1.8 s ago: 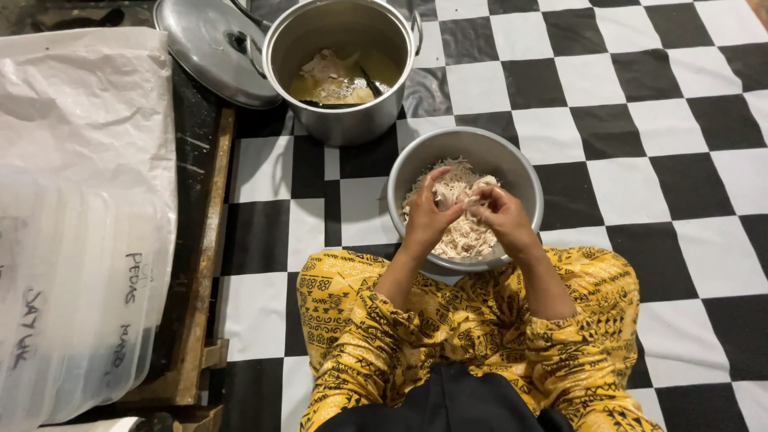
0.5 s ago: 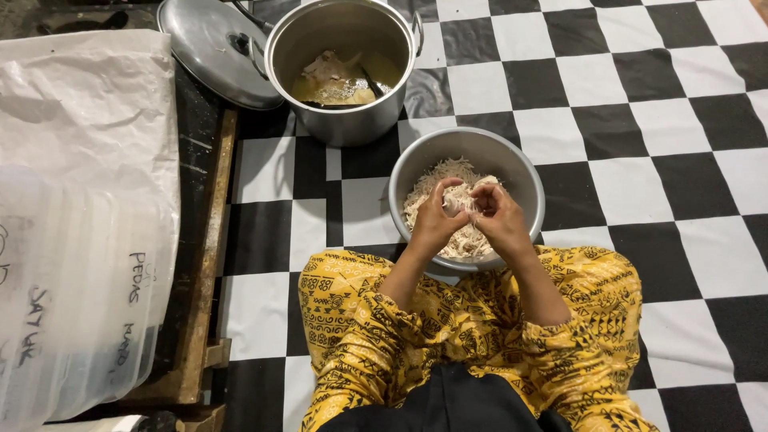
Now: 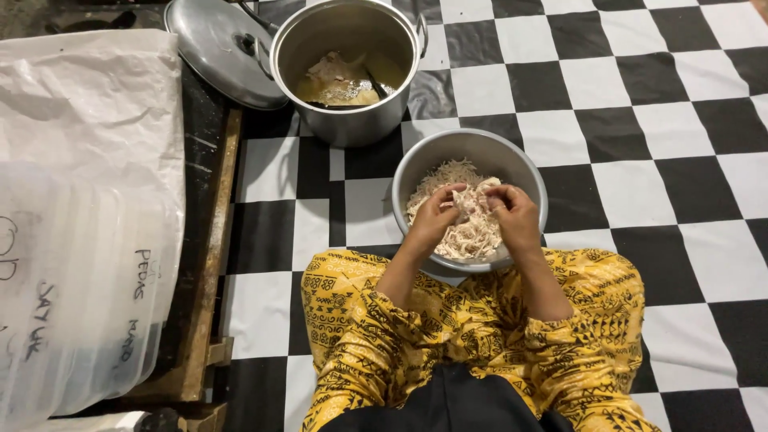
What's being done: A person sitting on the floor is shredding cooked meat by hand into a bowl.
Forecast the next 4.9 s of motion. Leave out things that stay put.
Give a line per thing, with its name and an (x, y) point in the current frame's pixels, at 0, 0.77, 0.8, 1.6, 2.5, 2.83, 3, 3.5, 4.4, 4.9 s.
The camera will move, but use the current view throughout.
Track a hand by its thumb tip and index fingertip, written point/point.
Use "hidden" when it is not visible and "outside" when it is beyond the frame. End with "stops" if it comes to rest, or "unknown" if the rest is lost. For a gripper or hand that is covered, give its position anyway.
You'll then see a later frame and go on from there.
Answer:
left hand: (457, 217)/(466, 185) (463, 204)/(456, 182) (464, 206)/(457, 181) (468, 208)/(455, 175) (480, 222)/(471, 207) (467, 207)/(463, 198) (469, 210)/(466, 203) (468, 206)/(464, 199) (472, 210)/(467, 206) (472, 212)/(468, 209)
right hand: (488, 202)/(486, 195) (477, 206)/(483, 186) (474, 208)/(482, 187) (475, 209)/(476, 195) (489, 198)/(495, 188) (513, 179)/(515, 175) (478, 208)/(483, 190) (509, 190)/(506, 179) (471, 213)/(474, 197) (472, 213)/(476, 197)

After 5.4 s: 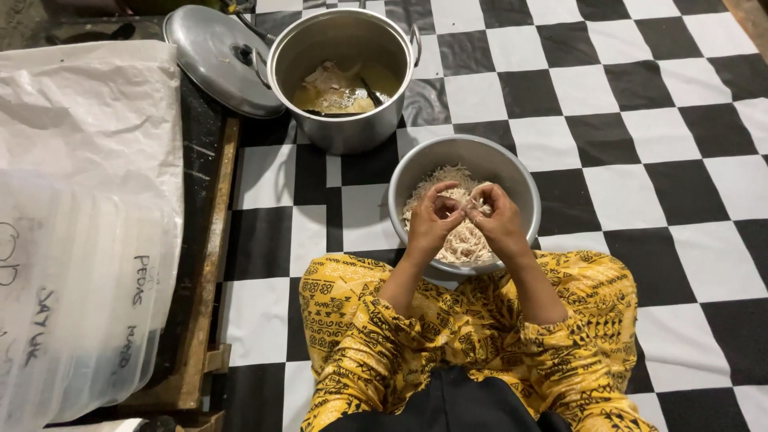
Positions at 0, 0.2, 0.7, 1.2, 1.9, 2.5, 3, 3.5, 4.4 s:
left hand: (466, 215)/(457, 184) (465, 211)/(460, 193) (465, 209)/(456, 185) (462, 211)/(457, 188) (466, 217)/(456, 185) (477, 221)/(469, 211) (460, 206)/(458, 201) (458, 201)/(457, 199) (465, 212)/(462, 206)
right hand: (465, 213)/(474, 202) (485, 208)/(477, 199) (491, 207)/(483, 196) (476, 206)/(473, 200) (470, 211)/(474, 192) (486, 204)/(489, 188) (483, 204)/(485, 199) (491, 204)/(491, 182) (484, 209)/(477, 193)

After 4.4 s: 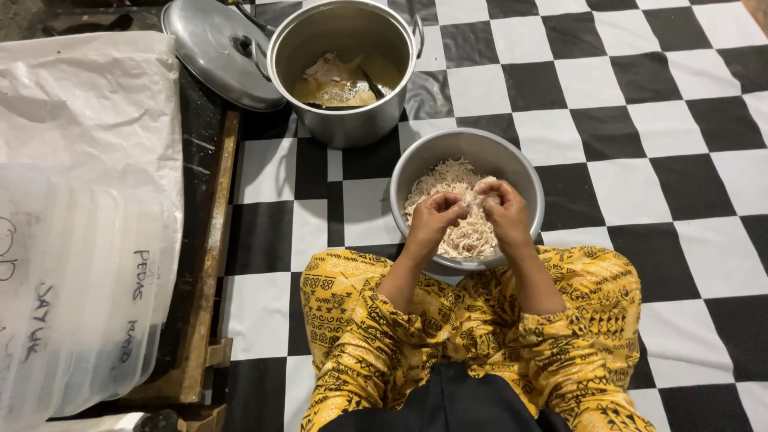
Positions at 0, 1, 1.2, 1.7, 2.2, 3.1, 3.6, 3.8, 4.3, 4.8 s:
small strip of cooked chicken: (472, 203) (478, 210) (486, 211) (498, 204) (512, 213) (526, 208) (502, 166) (502, 159) (488, 170) (514, 156)
left hand: (468, 209)/(465, 203) (480, 227)/(472, 212) (482, 228)/(473, 209) (497, 217)/(489, 204) (505, 219)/(497, 208) (519, 218)/(512, 209) (499, 173)/(492, 167) (492, 166)/(488, 160) (482, 182)/(470, 182) (485, 178)/(479, 171)
right hand: (487, 206)/(480, 190) (477, 213)/(486, 196) (507, 191)/(518, 178) (497, 213)/(500, 187) (514, 222)/(520, 196) (543, 205)/(531, 197) (512, 168)/(505, 156) (493, 166)/(495, 149) (493, 160)/(484, 151) (517, 158)/(520, 151)

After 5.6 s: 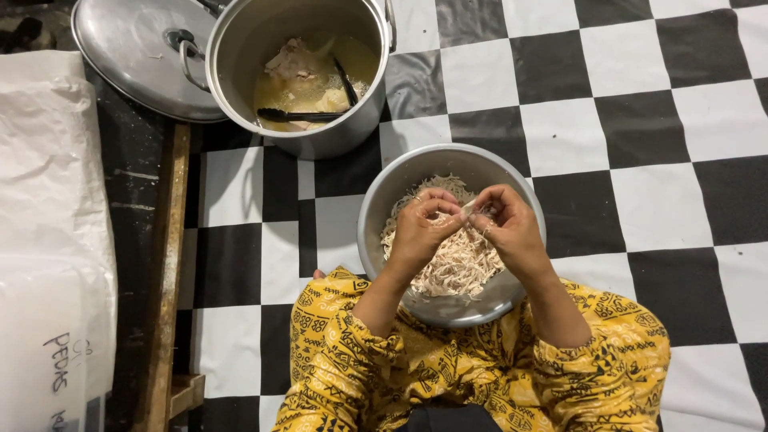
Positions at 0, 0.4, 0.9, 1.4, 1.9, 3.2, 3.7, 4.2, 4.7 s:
large chunk of cooked chicken: (478, 215) (478, 215) (478, 215) (478, 215) (478, 215) (478, 215) (478, 215) (463, 212) (461, 204)
small strip of cooked chicken: (470, 209) (470, 209) (473, 211) (472, 210) (474, 215) (443, 219) hidden hidden hidden
left hand: (470, 220)/(462, 215) (470, 220)/(464, 213) (469, 222)/(465, 215) (469, 218)/(466, 214) (470, 223)/(465, 216) (435, 220)/(432, 218) (436, 213)/(430, 214) (422, 215)/(424, 212) (461, 224)/(444, 186)
right hand: (467, 221)/(476, 204) (467, 225)/(474, 212) (468, 226)/(475, 207) (465, 224)/(472, 208) (462, 225)/(472, 210) (446, 236)/(441, 217) (496, 206)/(494, 184) (463, 236)/(457, 197) (451, 227)/(462, 184)

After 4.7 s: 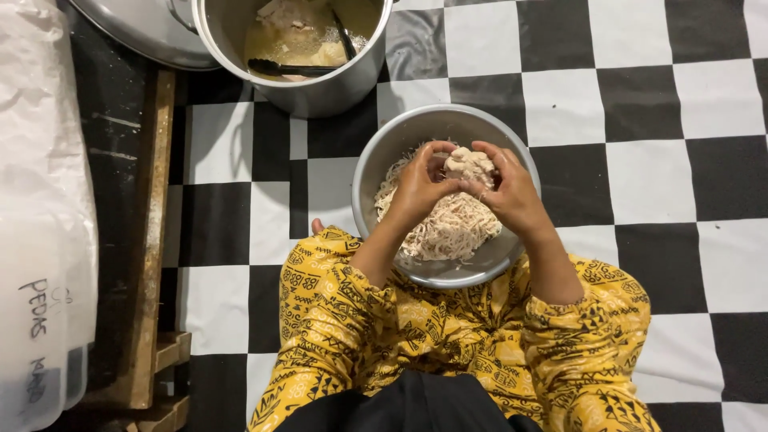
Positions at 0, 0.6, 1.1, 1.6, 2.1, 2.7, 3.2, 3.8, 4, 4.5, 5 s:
large chunk of cooked chicken: (469, 166) (490, 156) (517, 150) hidden hidden hidden (471, 168) stops
torn piece of cooked chicken: hidden hidden (442, 152) (471, 166) (471, 169) (475, 165) (477, 171) (480, 180) (489, 174) stops
left hand: (467, 186)/(452, 145) (462, 171)/(457, 153) (434, 167)/(428, 136) (463, 191)/(457, 179) (463, 178)/(461, 164) (470, 178)/(467, 168) (473, 180)/(468, 170) (473, 186)/(470, 175) (472, 182)/(470, 172) (476, 191)/(473, 181) (472, 188)/(468, 178)
right hand: (457, 188)/(471, 144) (505, 160)/(495, 139) (519, 152)/(523, 133) (463, 183)/(475, 143) (475, 185)/(481, 163) (481, 176)/(487, 161) (473, 182)/(483, 167) (474, 187)/(487, 168) (494, 165)/(503, 147) (488, 169)/(497, 154) (476, 177)/(485, 159)

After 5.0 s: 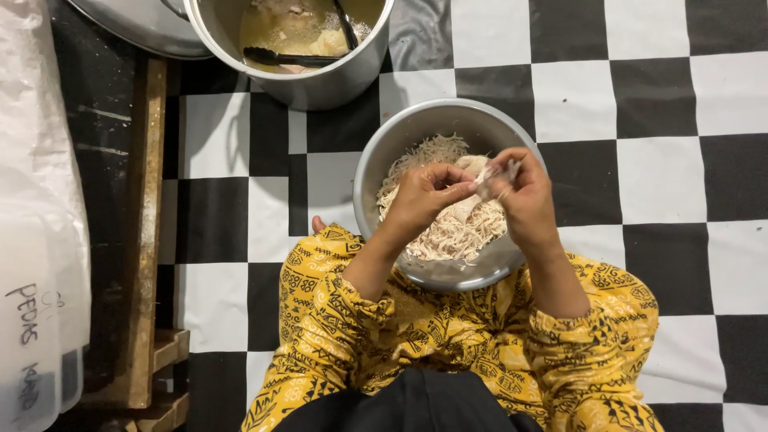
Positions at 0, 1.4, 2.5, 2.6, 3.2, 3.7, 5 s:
small sliver of cooked chicken: (463, 208) (463, 208) (463, 192) (472, 191) (440, 161) (439, 154) (448, 162)
left hand: (477, 191)/(472, 180) (445, 173)/(437, 170) (455, 188)/(454, 180) (462, 192)/(461, 184) (433, 173)/(429, 170) (437, 168)/(432, 163) (448, 169)/(447, 157)
right hand: (481, 179)/(491, 161) (490, 172)/(496, 155) (493, 202)/(492, 186) (477, 194)/(487, 152) (481, 209)/(478, 203) (465, 195)/(461, 182) (467, 186)/(471, 186)

